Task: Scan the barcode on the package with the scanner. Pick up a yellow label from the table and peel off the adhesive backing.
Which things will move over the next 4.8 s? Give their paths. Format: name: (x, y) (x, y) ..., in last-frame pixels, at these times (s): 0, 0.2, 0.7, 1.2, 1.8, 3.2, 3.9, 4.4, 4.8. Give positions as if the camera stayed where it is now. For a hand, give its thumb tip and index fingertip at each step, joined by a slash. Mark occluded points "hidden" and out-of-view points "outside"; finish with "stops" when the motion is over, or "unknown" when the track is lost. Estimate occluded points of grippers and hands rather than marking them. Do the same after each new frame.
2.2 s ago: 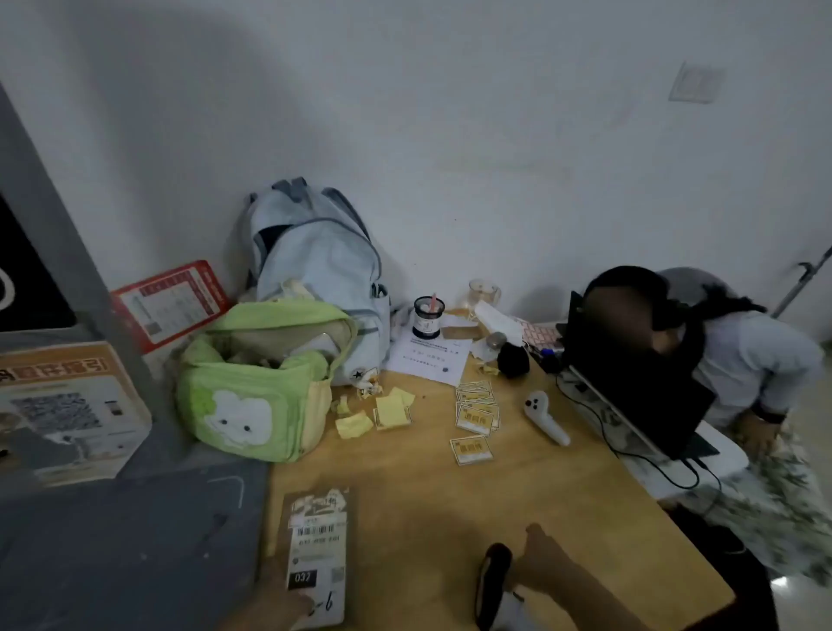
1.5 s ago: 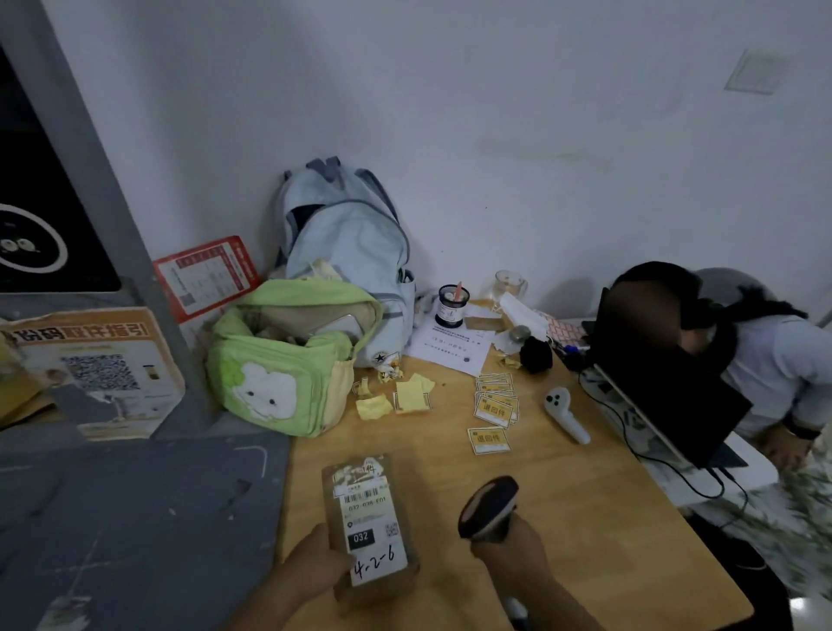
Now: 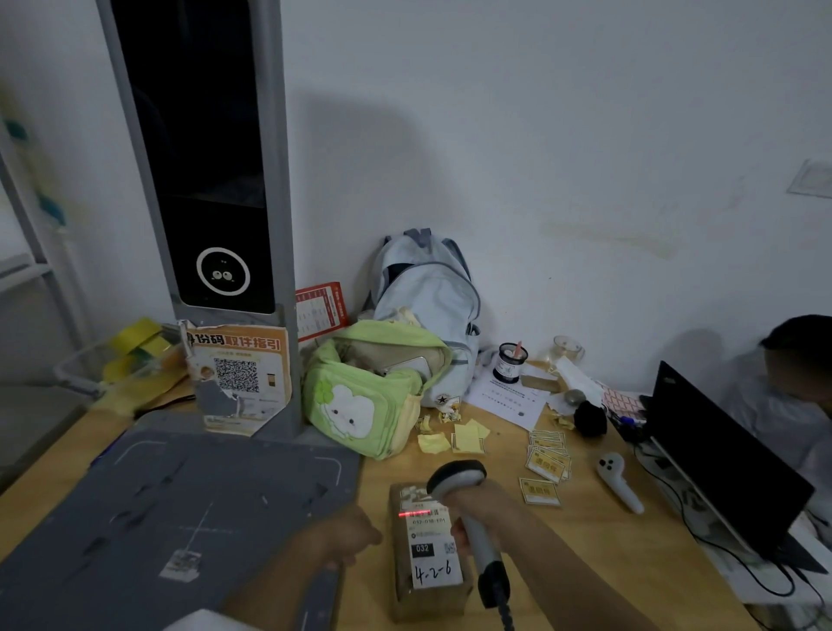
handheld barcode scanner: (471, 514) (469, 515) (498, 535) (516, 616) (514, 609) (514, 609) hidden hidden hidden
yellow printed label: (539, 492) (539, 492) (539, 492) (539, 492) (539, 492) (539, 492) (539, 492) (542, 487) (540, 464)
left hand: (383, 531)/(370, 535) (383, 529)/(371, 536) (386, 530)/(378, 533) (390, 550)/(394, 550) (407, 538)/(414, 539) (506, 379)/(507, 378) (524, 443)/(522, 446) (531, 471)/(539, 478) (526, 449)/(530, 452)
right hand: (447, 503)/(451, 519) (445, 504)/(452, 520) (479, 542)/(476, 537) (502, 622)/(517, 625) (504, 573)/(512, 569) (610, 389)/(603, 385) (572, 446)/(566, 448) (557, 496)/(557, 500) (552, 468)/(555, 460)

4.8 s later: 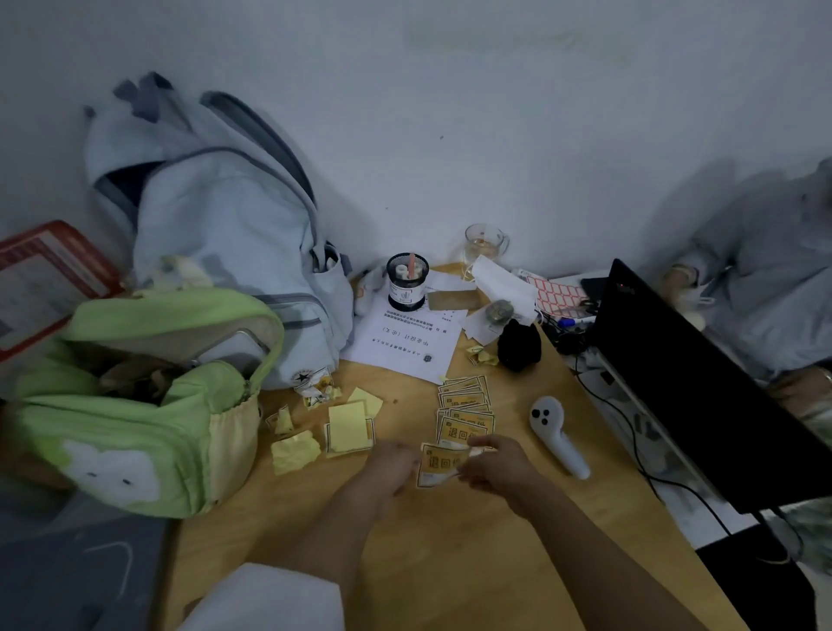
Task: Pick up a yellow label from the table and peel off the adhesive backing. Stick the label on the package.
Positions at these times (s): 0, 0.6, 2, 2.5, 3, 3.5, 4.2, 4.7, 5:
yellow printed label: (445, 464) (332, 342) hidden hidden hidden hidden outside outside outside
pale yellow backing paper: hidden hidden hidden hidden hidden (289, 219) (418, 492) (456, 572) (456, 572)
left hand: (419, 454)/(425, 459) (272, 334)/(273, 333) unknown
right hand: (459, 473)/(466, 450) (376, 345)/(361, 346) unknown

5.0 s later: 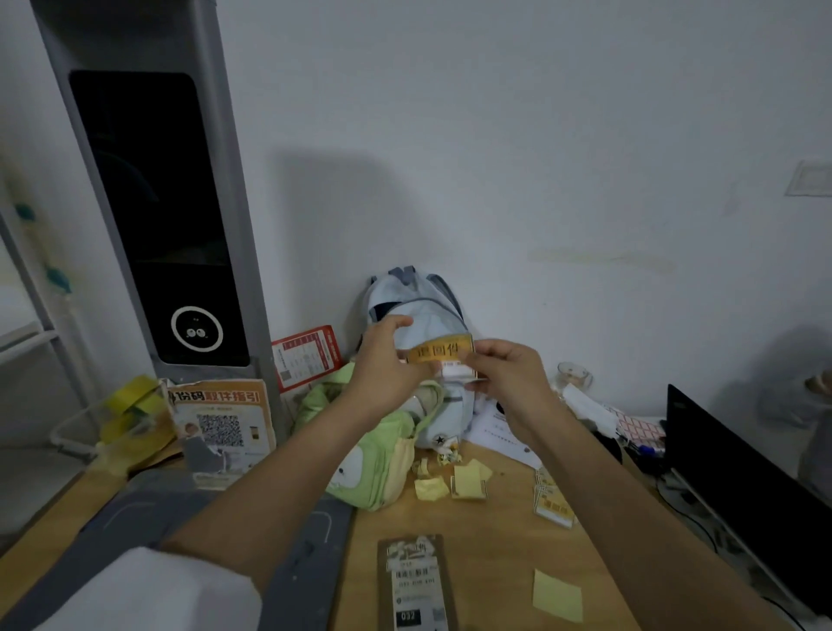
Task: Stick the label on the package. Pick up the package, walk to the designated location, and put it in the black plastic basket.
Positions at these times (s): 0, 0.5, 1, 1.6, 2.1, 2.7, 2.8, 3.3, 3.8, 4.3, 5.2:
brown cardboard package: (416, 588) (416, 588) (416, 588) (416, 588) (416, 588) (401, 462) (406, 446) (412, 384) (540, 421) outside hidden
yellow printed label: (442, 358) (423, 370) (423, 430) (413, 521) (413, 547) (418, 548) (423, 537) (471, 439) (595, 352) outside hidden
left hand: (441, 361)/(417, 320) (401, 373)/(393, 379) (399, 428)/(397, 435) (400, 519)/(394, 528) (401, 544)/(394, 551) (402, 540)/(388, 550) (406, 532)/(394, 539) (454, 434)/(441, 433) (554, 344)/(539, 333) outside unknown
right hand: (457, 354)/(457, 355) (443, 374)/(471, 348) (436, 424)/(457, 416) (427, 521)/(438, 510) (429, 542)/(434, 539) (432, 542)/(442, 569) (438, 533)/(446, 555) (485, 438)/(486, 459) (616, 359)/(617, 395) unknown

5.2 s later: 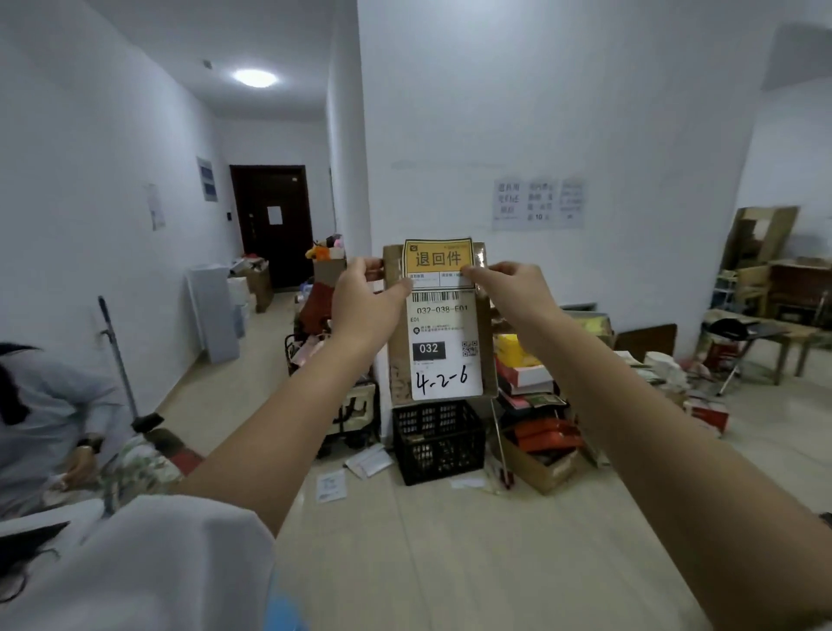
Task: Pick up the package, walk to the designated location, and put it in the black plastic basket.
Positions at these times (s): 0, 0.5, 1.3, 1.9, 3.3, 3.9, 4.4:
brown cardboard package: (441, 323) (519, 323) (449, 289) (445, 280) (418, 339) (420, 397) (423, 427)
yellow printed label: (438, 263) (525, 276) (449, 261) (445, 260) (416, 329) (418, 387) (421, 418)
left hand: (410, 276)/(390, 264) (502, 280)/(488, 271) (437, 263)/(430, 259) (437, 263)/(431, 258) (411, 333)/(406, 332) (414, 390)/(410, 387) (417, 423)/(416, 419)
right hand: (465, 263)/(468, 276) (536, 284)/(547, 286) (457, 264)/(465, 266) (452, 262)/(455, 264) (422, 334)/(424, 330) (422, 396)/(430, 392) (423, 428)/(425, 426)

